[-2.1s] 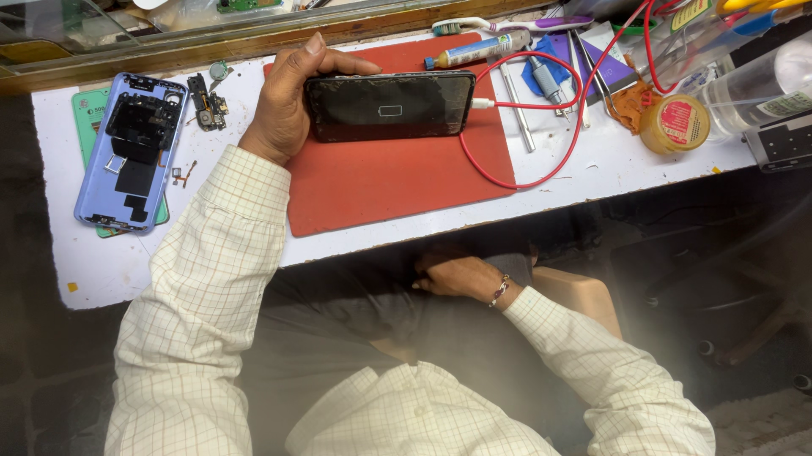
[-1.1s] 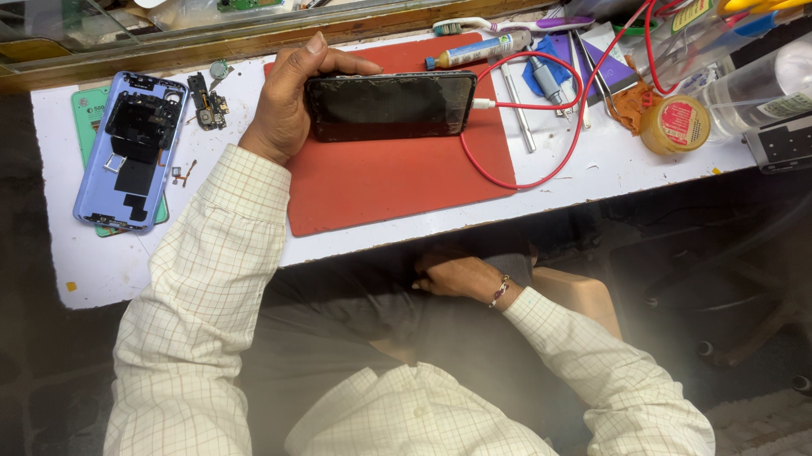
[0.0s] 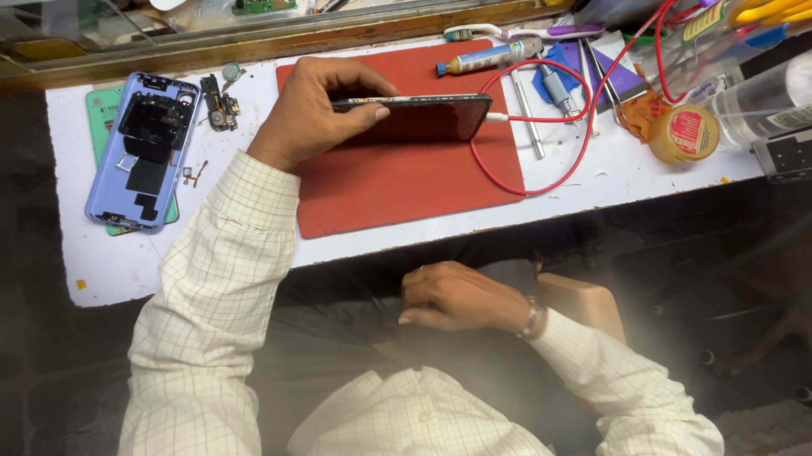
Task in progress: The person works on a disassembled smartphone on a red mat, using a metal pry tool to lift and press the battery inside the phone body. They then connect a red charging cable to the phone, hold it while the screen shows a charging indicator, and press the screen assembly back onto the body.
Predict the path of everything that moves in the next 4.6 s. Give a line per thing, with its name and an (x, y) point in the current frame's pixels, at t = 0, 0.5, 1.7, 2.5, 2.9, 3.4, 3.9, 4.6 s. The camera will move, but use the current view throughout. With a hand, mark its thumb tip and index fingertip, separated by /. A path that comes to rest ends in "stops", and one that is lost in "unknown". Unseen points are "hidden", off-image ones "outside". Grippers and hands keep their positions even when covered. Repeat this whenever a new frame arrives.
left hand: (384, 112)/(393, 97) (384, 129)/(392, 113) (388, 118)/(391, 118) (392, 115)/(391, 117) (392, 117)/(392, 117) (390, 120)/(391, 117) (389, 119)/(392, 119) (388, 141)/(392, 115)
right hand: (405, 318)/(414, 306) (449, 121)/(478, 81) (451, 129)/(464, 114) stops

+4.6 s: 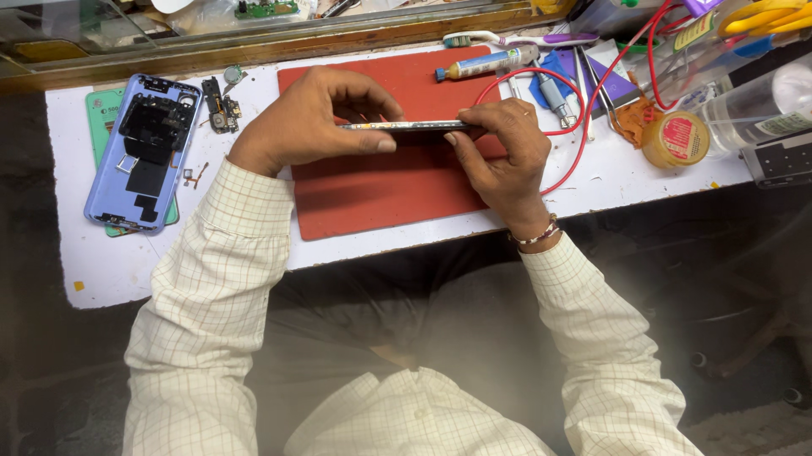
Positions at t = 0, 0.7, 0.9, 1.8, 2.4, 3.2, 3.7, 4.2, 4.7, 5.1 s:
left hand: (390, 144)/(394, 119) (390, 144)/(384, 129) (390, 147)/(384, 133) (393, 148)/(386, 137) (392, 147)/(386, 136) (393, 144)/(386, 131) (393, 142)/(385, 128) stops
right hand: (451, 132)/(466, 116) (446, 131)/(453, 110) (415, 134)/(413, 120) (410, 127)/(410, 119) (409, 126)/(409, 119) (409, 125)/(408, 113) (594, 95)/(598, 91) (613, 141)/(618, 135) (545, 74)/(552, 69) (532, 57)/(544, 55)

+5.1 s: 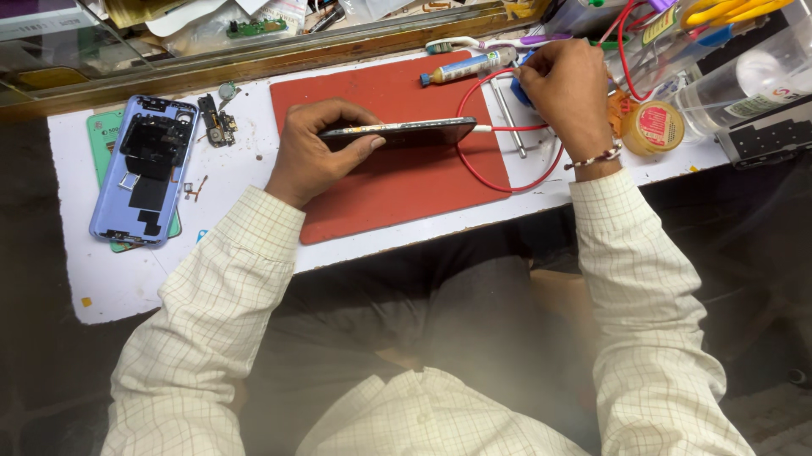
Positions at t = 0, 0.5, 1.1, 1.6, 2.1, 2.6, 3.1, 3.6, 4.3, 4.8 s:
left hand: (379, 142)/(374, 127) (370, 123)/(364, 115) (352, 106)/(359, 104) (343, 100)/(355, 104) (340, 101)/(356, 105) stops
right hand: (510, 58)/(521, 55) (473, 223)/(480, 221) (438, 290)/(436, 279) (436, 290)/(436, 281) stops

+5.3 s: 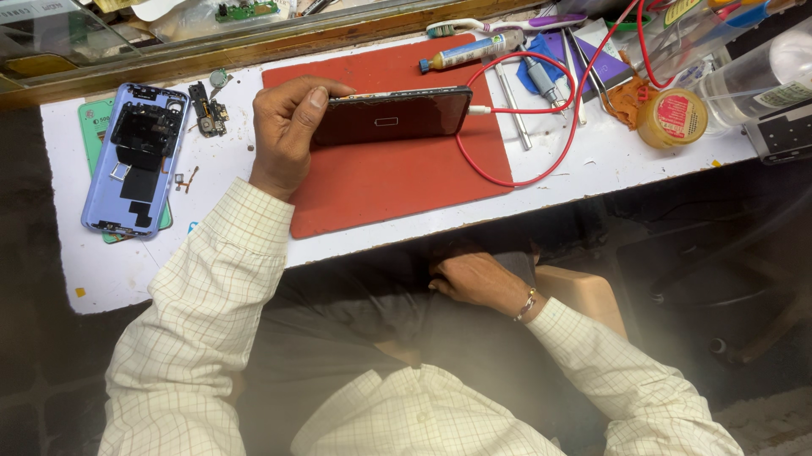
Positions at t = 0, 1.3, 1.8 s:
left hand: (323, 89)/(348, 93) (363, 117)/(351, 87) (366, 126)/(355, 90)

